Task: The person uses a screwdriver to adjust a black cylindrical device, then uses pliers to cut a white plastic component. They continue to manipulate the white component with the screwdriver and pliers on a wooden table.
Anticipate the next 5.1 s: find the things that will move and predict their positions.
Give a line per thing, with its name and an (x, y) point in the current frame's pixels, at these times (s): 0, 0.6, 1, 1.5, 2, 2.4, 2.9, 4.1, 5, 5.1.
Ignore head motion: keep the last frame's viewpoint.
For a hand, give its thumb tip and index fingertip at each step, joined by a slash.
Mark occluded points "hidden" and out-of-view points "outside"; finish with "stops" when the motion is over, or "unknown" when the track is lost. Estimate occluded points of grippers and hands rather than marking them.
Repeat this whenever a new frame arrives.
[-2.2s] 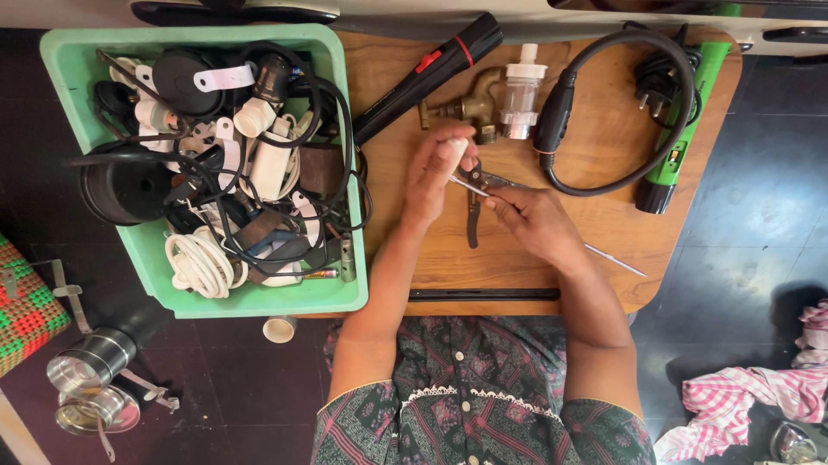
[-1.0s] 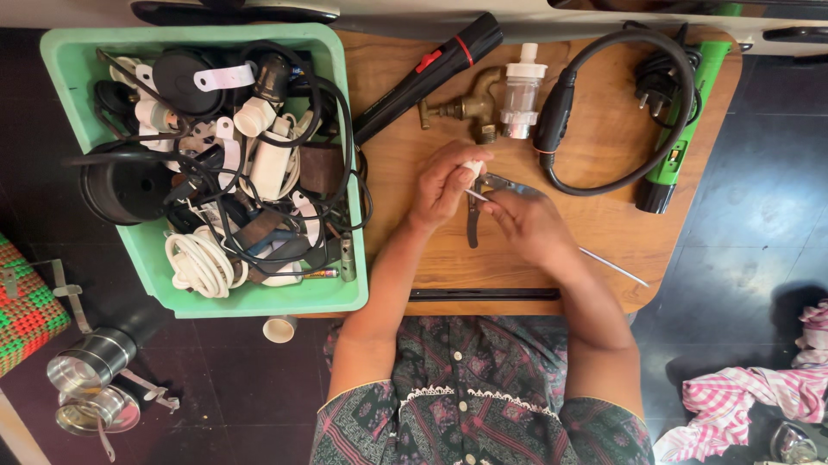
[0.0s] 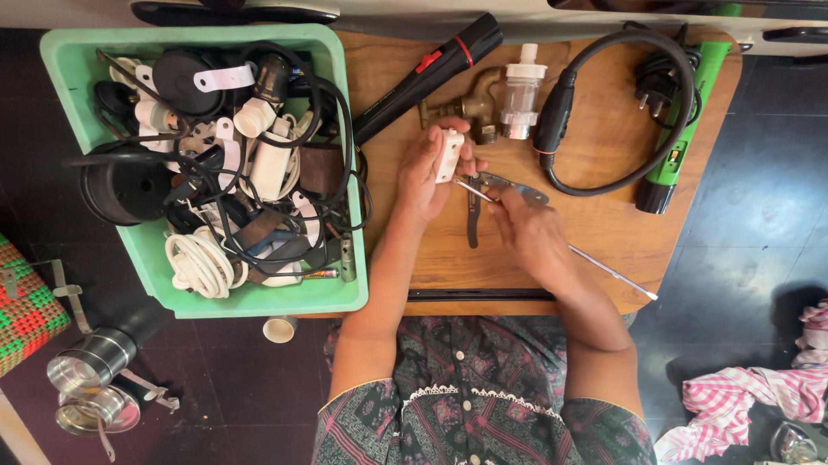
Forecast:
small white plastic switch: (449, 155) (459, 157) (472, 157) (460, 144) (474, 158) (479, 166) (454, 143) (462, 145) (477, 167) (476, 159)
long thin metal screwdriver: (556, 239) (551, 237) (560, 245) (567, 258) (577, 225) (553, 244) (556, 240) (557, 215) (564, 223) (574, 228)
left hand: (432, 130)/(463, 127) (446, 142)/(475, 135) (465, 151)/(487, 139) (453, 135)/(469, 123) (471, 154)/(484, 139) (478, 163)/(493, 150) (452, 134)/(463, 125) (455, 138)/(475, 133) (484, 165)/(492, 154) (478, 156)/(487, 146)
right hand: (490, 206)/(493, 190) (486, 208)/(487, 194) (491, 208)/(490, 196) (496, 209)/(491, 180) (496, 199)/(498, 191) (485, 208)/(487, 207) (480, 199)/(479, 178) (501, 177)/(504, 168) (508, 193)/(506, 186) (504, 186)/(509, 180)

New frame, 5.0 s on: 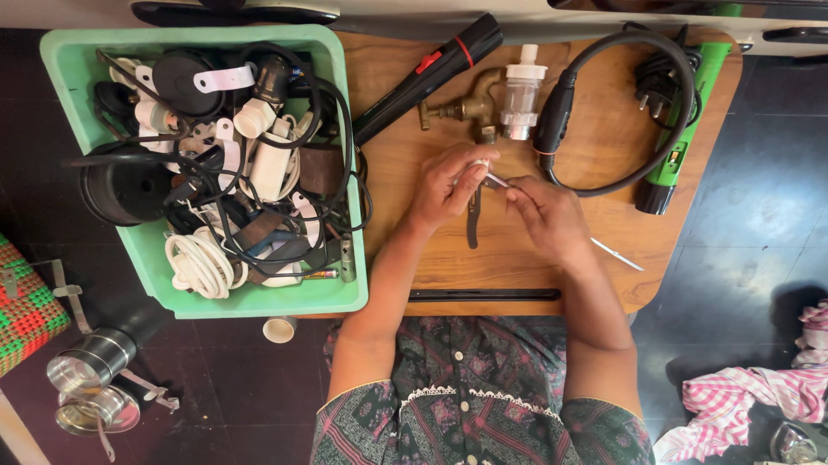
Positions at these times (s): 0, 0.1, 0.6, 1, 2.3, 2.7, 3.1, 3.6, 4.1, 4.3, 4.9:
small white plastic switch: (477, 167) (476, 159) (475, 159) (476, 176) (473, 185) (476, 177) (466, 161) (478, 165) (467, 163) (472, 159) (475, 169)
long thin metal screwdriver: (564, 222) (574, 227) (576, 237) (572, 228) (567, 229) (578, 230) (584, 240) (562, 224) (587, 238) (587, 242) (569, 221)
left hand: (485, 165)/(493, 153) (479, 155)/(487, 145) (482, 154)/(485, 144) (491, 171)/(495, 161) (485, 182)/(493, 173) (487, 178)/(499, 163) (466, 147)/(480, 154) (483, 166)/(492, 152) (463, 141)/(483, 150) (471, 145)/(487, 148) (484, 168)/(491, 156)
right hand: (508, 192)/(506, 186) (504, 186)/(509, 179) (500, 186)/(506, 176) (514, 195)/(510, 195) (513, 200)/(508, 195) (509, 199)/(512, 196) (504, 187)/(503, 168) (508, 193)/(502, 182) (511, 184)/(506, 167) (509, 188)/(506, 164) (510, 196)/(506, 178)

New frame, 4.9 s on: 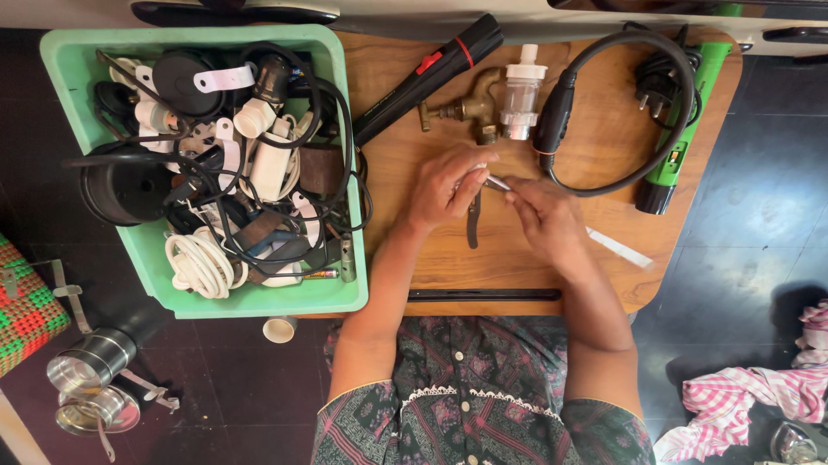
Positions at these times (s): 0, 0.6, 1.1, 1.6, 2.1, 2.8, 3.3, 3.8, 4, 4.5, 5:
small white plastic switch: (475, 169) (466, 159) (438, 139) (450, 157) (464, 157) (462, 155) (475, 173) (465, 155) (461, 154) (467, 166) (462, 160)
long thin metal screwdriver: (569, 221) (568, 230) (538, 212) (560, 218) (567, 226) (571, 222) (569, 240) (575, 228) (572, 232) (562, 220) (574, 240)
left hand: (484, 168)/(491, 156) (484, 160)/(488, 146) (451, 140)/(454, 124) (437, 135)/(462, 138) (464, 149)/(476, 146) (462, 145)/(471, 143) (491, 173)/(489, 161) (466, 146)/(475, 146) (459, 140)/(472, 146) (477, 163)/(484, 156) (461, 139)/(475, 152)
right hand: (509, 196)/(506, 178) (514, 199)/(505, 168) (504, 189)/(501, 170) (513, 190)/(513, 176) (515, 197)/(515, 182) (502, 187)/(516, 187) (513, 204)/(505, 189) (518, 194)/(506, 167) (508, 190)/(503, 162) (503, 194)/(506, 189) (496, 186)/(506, 175)

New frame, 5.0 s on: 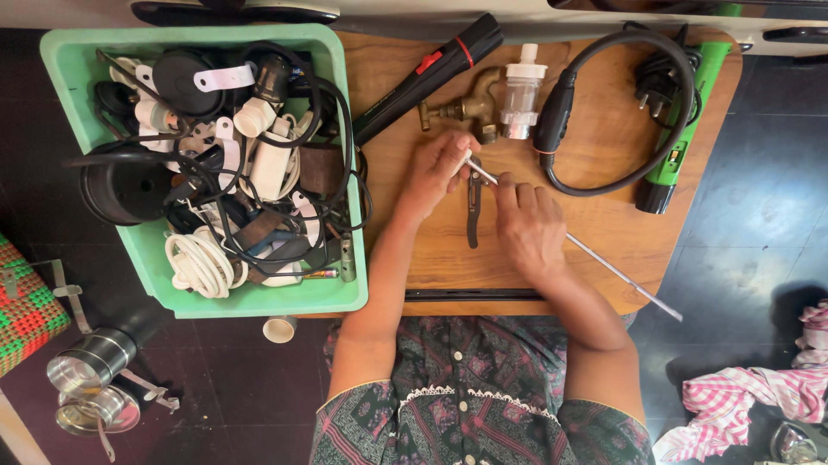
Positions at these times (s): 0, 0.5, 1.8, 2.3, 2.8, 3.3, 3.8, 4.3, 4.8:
small white plastic switch: (462, 160) (466, 164) (468, 155) (443, 150) (439, 145) (452, 140) (462, 144) (451, 142) (447, 151)
long thin metal screwdriver: (573, 240) (553, 225) (590, 225) (567, 227) (551, 231) (549, 231) (556, 237) (569, 238) (549, 235)
left hand: (460, 139)/(475, 152) (479, 162)/(485, 151) (476, 150)/(486, 150) (438, 137)/(453, 119) (426, 135)/(443, 112) (452, 139)/(462, 117) (473, 149)/(475, 122) (466, 140)/(461, 120) (472, 144)/(453, 123)
right hand: (496, 186)/(505, 175) (501, 194)/(503, 185) (510, 183)/(515, 179) (510, 184)/(516, 164) (501, 201)/(488, 170) (494, 201)/(488, 173) (491, 197)/(498, 190) (494, 197)/(497, 183) (484, 203)/(484, 188)

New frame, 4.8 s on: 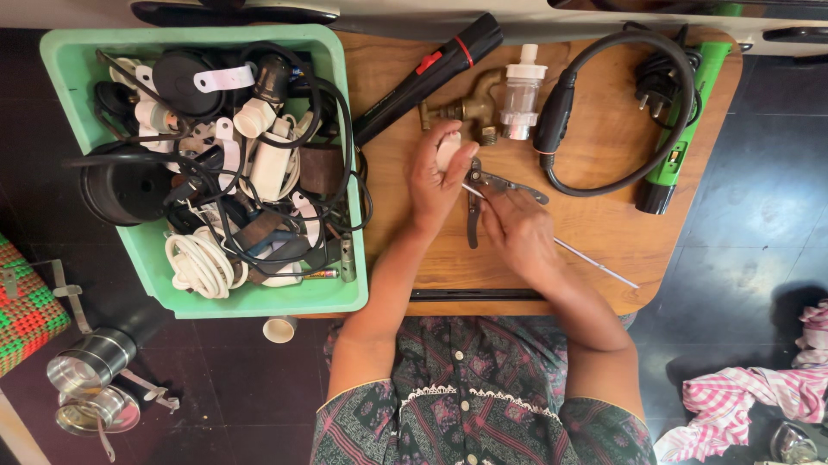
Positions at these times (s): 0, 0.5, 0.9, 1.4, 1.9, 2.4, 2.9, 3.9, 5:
small white plastic switch: (448, 151) (457, 140) (436, 147) (431, 157) (430, 141) (437, 149) (434, 142) (450, 135) (452, 134)
long thin metal screwdriver: (550, 235) (564, 229) (551, 238) (531, 241) (562, 233) (548, 224) (556, 228) (578, 217) (576, 214)
left hand: (473, 144)/(454, 123) (460, 141)/(463, 120) (450, 147)/(446, 125) (462, 151)/(437, 130) (451, 138)/(438, 117) (456, 148)/(446, 127) (424, 138)/(437, 114) (453, 136)/(458, 105) (459, 136)/(456, 108)
right hand: (485, 203)/(485, 189) (493, 193)/(493, 179) (482, 204)/(482, 183) (481, 216)/(471, 207) (495, 202)/(497, 185) (496, 204)/(499, 196) (495, 198)/(499, 184) (508, 184)/(508, 168) (510, 190)/(507, 172)

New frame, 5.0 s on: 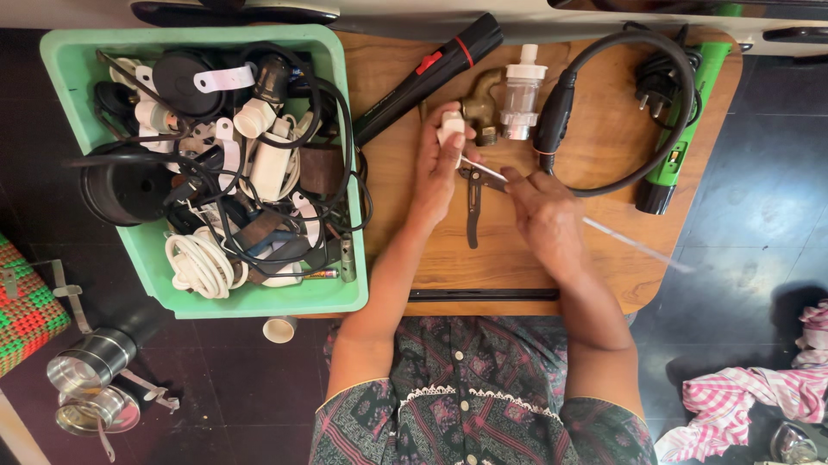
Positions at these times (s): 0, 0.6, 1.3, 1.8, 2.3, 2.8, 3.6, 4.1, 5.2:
small white plastic switch: (452, 133) (459, 136) (439, 132) (457, 134) (452, 133) (461, 137) (448, 145) (467, 152) (474, 148)
long thin metal screwdriver: (576, 213) (563, 223) (580, 199) (604, 192) (568, 211) (560, 212) (567, 205) (577, 212) (583, 214)
left hand: (458, 135)/(456, 107) (474, 144)/(460, 109) (447, 133)/(442, 101) (465, 141)/(461, 106) (461, 143)/(457, 104) (468, 145)/(465, 107) (430, 135)/(465, 109) (451, 147)/(480, 122) (472, 151)/(483, 126)
right hand: (510, 189)/(507, 171) (497, 191)/(512, 186) (517, 172)/(522, 168) (535, 177)/(538, 169) (520, 188)/(519, 177) (501, 186)/(512, 182) (529, 184)/(526, 173) (522, 184)/(525, 163) (518, 178)/(525, 167)

